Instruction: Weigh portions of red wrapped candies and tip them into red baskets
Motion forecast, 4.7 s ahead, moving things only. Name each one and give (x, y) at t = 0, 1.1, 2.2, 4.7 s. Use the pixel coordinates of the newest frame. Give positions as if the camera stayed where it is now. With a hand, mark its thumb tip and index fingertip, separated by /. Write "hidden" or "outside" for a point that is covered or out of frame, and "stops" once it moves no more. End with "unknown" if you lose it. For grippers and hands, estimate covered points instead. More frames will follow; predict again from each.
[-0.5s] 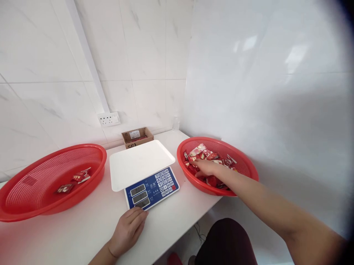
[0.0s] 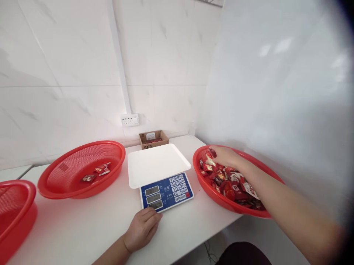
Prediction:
large red and white candy packet: (211, 153) (153, 165) stops
left hand: (156, 220)/(162, 217) (155, 220)/(161, 216) (156, 210)/(160, 206) (160, 211)/(163, 208)
right hand: (208, 158)/(206, 149) (219, 163)/(215, 158) (202, 169)/(200, 165) (224, 170)/(221, 163)

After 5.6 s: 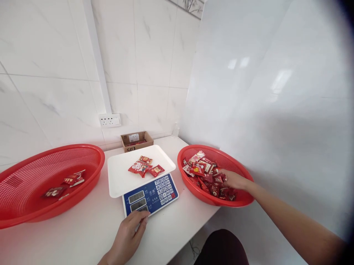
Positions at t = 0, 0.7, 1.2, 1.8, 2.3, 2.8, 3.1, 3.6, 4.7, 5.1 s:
red candy packet with white print: (220, 178) (221, 158) (166, 150) (161, 153) (193, 145) hidden hidden hidden hidden hidden
small red patterned candy: hidden hidden (163, 160) (153, 165) stops
right hand: (223, 185)/(215, 177) (221, 163)/(217, 158) (165, 155)/(165, 152) (159, 158)/(160, 154) (192, 150)/(193, 147) unknown

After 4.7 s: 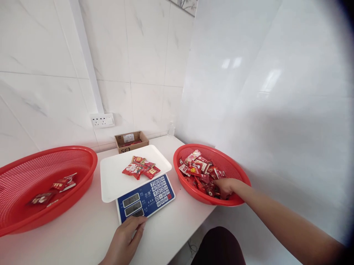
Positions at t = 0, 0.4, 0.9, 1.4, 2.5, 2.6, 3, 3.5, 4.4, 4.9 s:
dark red candy with white heart: hidden (215, 172) (212, 157) (210, 153) (137, 171) stops
left hand: (143, 226)/(148, 220) (144, 226)/(148, 220) (144, 226)/(149, 220) (143, 226)/(149, 224) (143, 231)/(150, 227) (143, 230)/(150, 226) (129, 215)/(134, 208) (145, 176)/(147, 167) (153, 173)/(147, 162) (111, 165)/(106, 156)
right hand: (225, 200)/(215, 193) (221, 177)/(214, 172) (214, 163)/(209, 157) (210, 157)/(206, 154) (189, 165)/(190, 156) (193, 169)/(192, 158) (168, 221)/(165, 217) (168, 226)/(165, 224) stops

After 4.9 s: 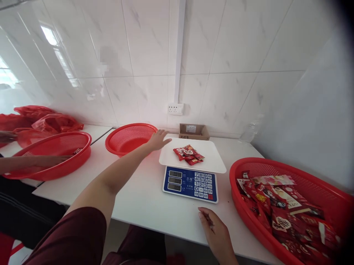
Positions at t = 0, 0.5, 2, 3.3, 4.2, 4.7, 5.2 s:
large red and white candy packet: (181, 154) (181, 154) (170, 126) (125, 147) stops
red LOVE candy packet: hidden hidden hidden hidden (265, 196) (276, 194) (242, 163)
left hand: (171, 140)/(170, 133) (138, 154)/(136, 153) (172, 126)/(169, 127) (155, 139)/(160, 135) (165, 167)/(167, 165) (167, 168)/(169, 167) (168, 171)/(171, 170)
right hand: (200, 214)/(197, 211) (200, 214)/(197, 211) (200, 214)/(196, 211) (199, 214)/(197, 211) (258, 198)/(265, 184) (276, 202)/(274, 186) (229, 161)/(238, 151)

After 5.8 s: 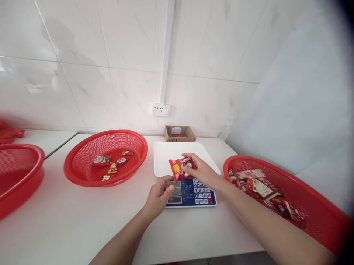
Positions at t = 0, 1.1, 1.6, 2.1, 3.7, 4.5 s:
red LOVE candy packet: (181, 167) (183, 184) (183, 150) stops
dark red wrapped candy: hidden hidden hidden hidden (286, 193) (192, 160)
left hand: (174, 185)/(175, 180) (166, 178)/(169, 188) (174, 183)/(175, 192) (187, 199)/(187, 206) (189, 203)/(190, 208) (188, 204)/(189, 206)
right hand: (183, 167)/(181, 155) (187, 174)/(195, 185) (212, 162)/(210, 162) (263, 217)/(256, 194) (285, 200)/(283, 195) (200, 156)/(198, 151)

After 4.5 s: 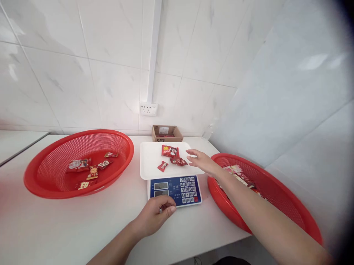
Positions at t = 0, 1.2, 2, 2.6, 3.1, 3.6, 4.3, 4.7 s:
red and black wrapped candy: hidden hidden hidden hidden (249, 201) (245, 172) (166, 169) (164, 171)
right hand: (187, 157)/(185, 152) (240, 204)/(235, 190) (244, 205)/(236, 190) (259, 182)/(256, 186) (248, 209)/(246, 203) (230, 172)/(232, 172) (180, 165)/(177, 157) (174, 171)/(167, 166)

